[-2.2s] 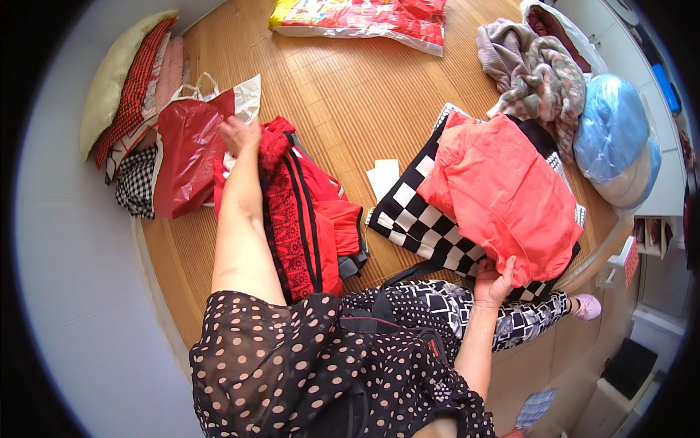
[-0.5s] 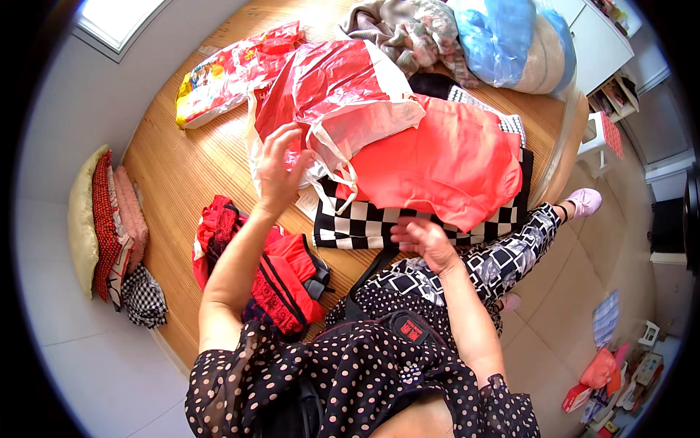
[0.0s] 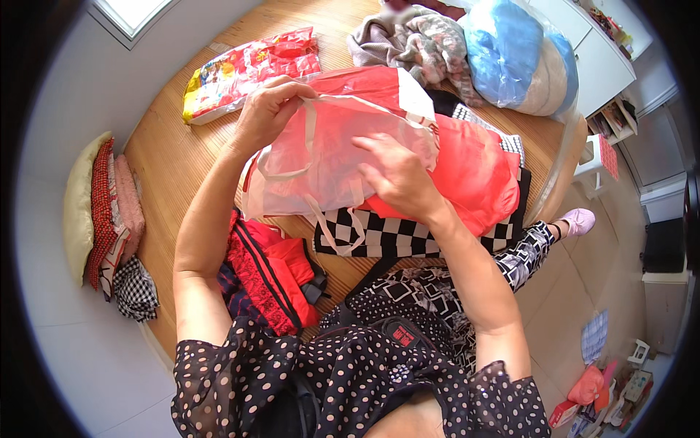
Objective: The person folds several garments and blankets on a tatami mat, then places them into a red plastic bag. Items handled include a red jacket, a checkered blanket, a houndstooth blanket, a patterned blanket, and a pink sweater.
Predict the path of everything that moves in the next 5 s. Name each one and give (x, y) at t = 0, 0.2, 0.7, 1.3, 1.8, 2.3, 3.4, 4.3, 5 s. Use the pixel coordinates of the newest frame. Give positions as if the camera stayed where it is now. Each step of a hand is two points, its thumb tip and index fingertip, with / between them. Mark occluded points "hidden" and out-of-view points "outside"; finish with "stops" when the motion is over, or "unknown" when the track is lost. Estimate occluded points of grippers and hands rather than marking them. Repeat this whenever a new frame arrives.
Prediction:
red plastic bag with white handles: (337, 140) (328, 144) (364, 131) (346, 123) (327, 150) (284, 116) (284, 122) (294, 110) (382, 184)
folded coral pink garment: (470, 175) (470, 175) (470, 175) (470, 175) (470, 175) (442, 173) (460, 215) (467, 185) (487, 268)
left hand: (297, 99)/(308, 91) (281, 87)/(292, 76) (378, 192)/(377, 166) (254, 147)/(237, 136) (353, 177)/(329, 143) (289, 129)/(291, 117) (337, 199)/(341, 174) (261, 6)/outside (487, 57)/(501, 65)
right hand: (369, 169)/(364, 147) (370, 196)/(376, 175) (415, 153)/(414, 146) (451, 145)/(452, 129) (433, 232)/(421, 225) (438, 221)/(425, 221) (513, 224)/(496, 216) (538, 204)/(529, 184) (526, 260)/(524, 233)

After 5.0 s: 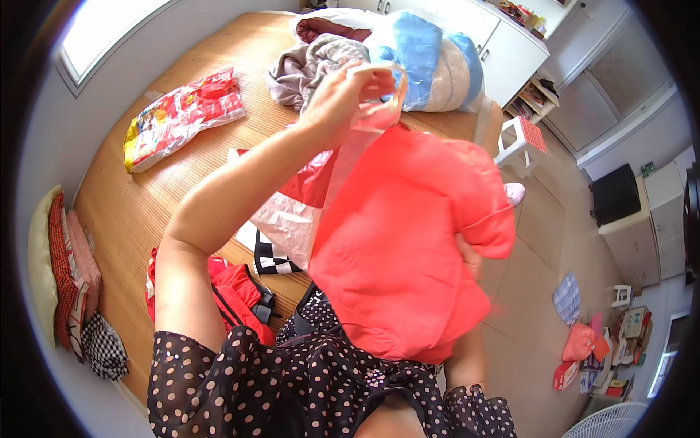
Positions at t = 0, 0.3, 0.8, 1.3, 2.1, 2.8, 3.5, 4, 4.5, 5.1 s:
red plastic bag with white handles: (301, 192) (294, 186) (294, 167) (301, 153) (343, 165) (377, 145) (360, 160) (354, 165) (353, 152) (353, 160)
folded coral pink garment: (407, 241) (402, 241) (371, 250) (352, 256) (341, 241) (348, 202) (348, 208) (324, 212) (379, 201) (379, 201)
left hand: (372, 68)/(387, 72) (384, 96)/(394, 103) (370, 132)/(393, 139) (319, 162)/(360, 173) (284, 223)/(276, 184) (328, 214)/(310, 186) (293, 176)/(293, 161) (267, 178)/(262, 169) (360, 206)/(369, 191) (301, 249)/(308, 237)
right hand: (453, 236)/(447, 215) (429, 261)/(424, 230) (382, 225)/(375, 209) (352, 216)/(350, 195) (376, 183)/(374, 174) (402, 164)/(403, 155) (393, 180)/(391, 170) (357, 197)/(350, 198) (418, 113)/(415, 106) (408, 175)/(400, 167)

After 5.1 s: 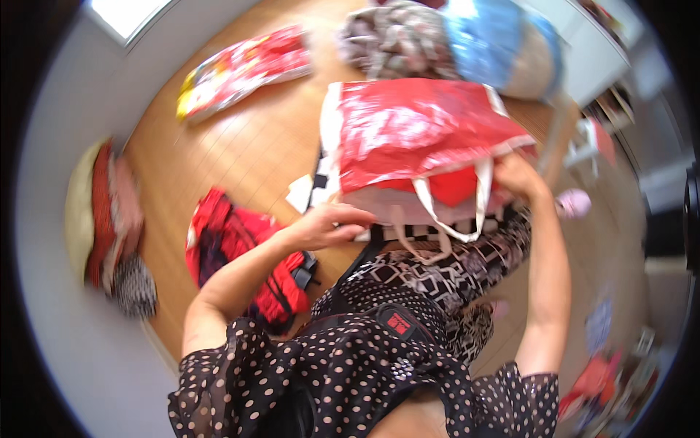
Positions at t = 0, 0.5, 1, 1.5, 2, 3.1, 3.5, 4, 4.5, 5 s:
stack of red, navy and gray clothes: (246, 254) (249, 260) (257, 242) (254, 240) (258, 236) (256, 235) (267, 217) (266, 214) (269, 216) (273, 215)
left hand: (354, 226)/(362, 214) (212, 276)/(210, 289) (203, 234)/(210, 233) (215, 239)/(232, 241) (242, 236)/(233, 230) (235, 229)/(231, 223) (252, 214)/(245, 201) (255, 196)/(254, 185) (241, 197)/(230, 190) (224, 204)/(227, 202)
right hand: (479, 164)/(471, 154) (477, 209)/(473, 200) (465, 222)/(464, 215) (462, 231)/(462, 226) (461, 231)/(463, 227) (487, 322)/(483, 324) (496, 261)/(492, 260) (481, 247)/(469, 240) (491, 300)/(478, 296) (489, 327)/(476, 323)

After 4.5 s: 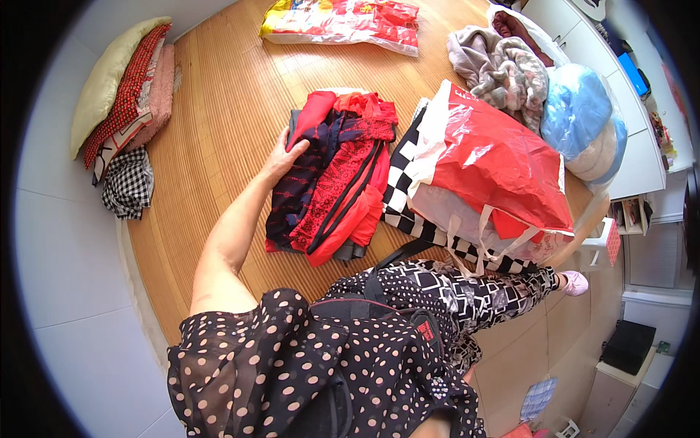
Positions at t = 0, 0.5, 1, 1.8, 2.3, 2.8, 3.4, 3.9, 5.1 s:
stack of red, navy and gray clothes: (330, 175) (327, 175) (329, 170) (326, 173) (324, 173) (329, 190) (328, 189) (326, 202) (368, 226)
left hand: (304, 142)/(289, 129) (277, 140)/(279, 140) (358, 199)/(362, 176) (294, 151)/(298, 152) (280, 117)/(279, 127) (316, 162)/(316, 147) (318, 156)/(317, 140) (312, 177)/(317, 156) (297, 242)/(311, 223)
right hand: (486, 337)/(475, 330) (471, 360)/(459, 352) (466, 371)/(454, 362) unknown

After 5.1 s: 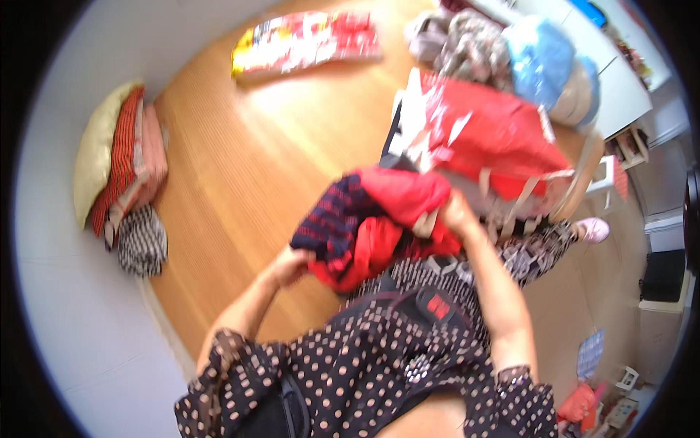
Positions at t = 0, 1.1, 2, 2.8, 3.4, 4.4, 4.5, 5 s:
red plastic bag with white handles: (483, 137) (483, 137) (495, 99) (498, 106) (475, 127) (480, 141) (486, 136) (488, 140)
stack of red, navy and gray clothes: (374, 224) (520, 265) (512, 194) (494, 144) (483, 168) (489, 184) (496, 188) hidden
left hand: (313, 258)/(322, 238) (493, 248)/(494, 249) (489, 52)/(506, 63) (496, 86)/(495, 75) (448, 125)/(451, 109) (468, 152)/(472, 132) (470, 155)/(473, 134) (470, 164)/(484, 148)
right hand: (429, 195)/(423, 187) (513, 297)/(552, 270) (522, 232)/(550, 193) (528, 133)/(527, 125) (516, 119)/(516, 113) (526, 140)/(531, 126) (528, 147)/(533, 133) (523, 202)/(529, 189)

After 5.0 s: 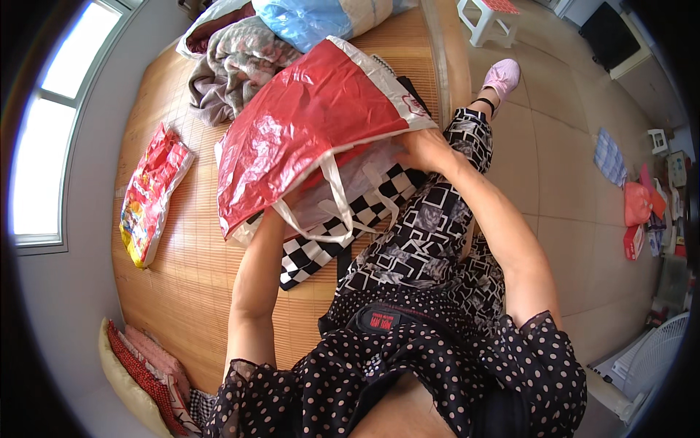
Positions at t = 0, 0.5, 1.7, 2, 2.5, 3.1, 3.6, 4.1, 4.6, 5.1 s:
red plastic bag with white handles: (317, 131) (309, 129) (294, 135) (218, 224) (233, 291) (211, 303) stops
stack of red, navy and gray clothes: hidden hidden hidden hidden (270, 290) (239, 301) stops
black and white checkered blanket: (345, 224) (345, 224) (345, 224) (345, 224) (345, 224) (332, 182) (335, 183) (335, 185) (338, 183) (342, 181)
left hand: (318, 175)/(317, 147) (332, 164)/(327, 139) (233, 151)/(225, 153) (166, 270)/(163, 268) (200, 352)/(192, 357) (281, 255)/(257, 242) (279, 264)/(278, 260) (278, 263)/(276, 254) (273, 263)/(272, 255) (272, 262)/(271, 254)
right hand: (396, 152)/(392, 132) (396, 181)/(392, 160) (407, 83)/(391, 75) (242, 146)/(233, 148) (347, 138)/(347, 134) (419, 126)/(424, 113) (420, 128)/(426, 120) (420, 135)/(420, 122) (428, 124)/(423, 121) (430, 122)/(429, 124)

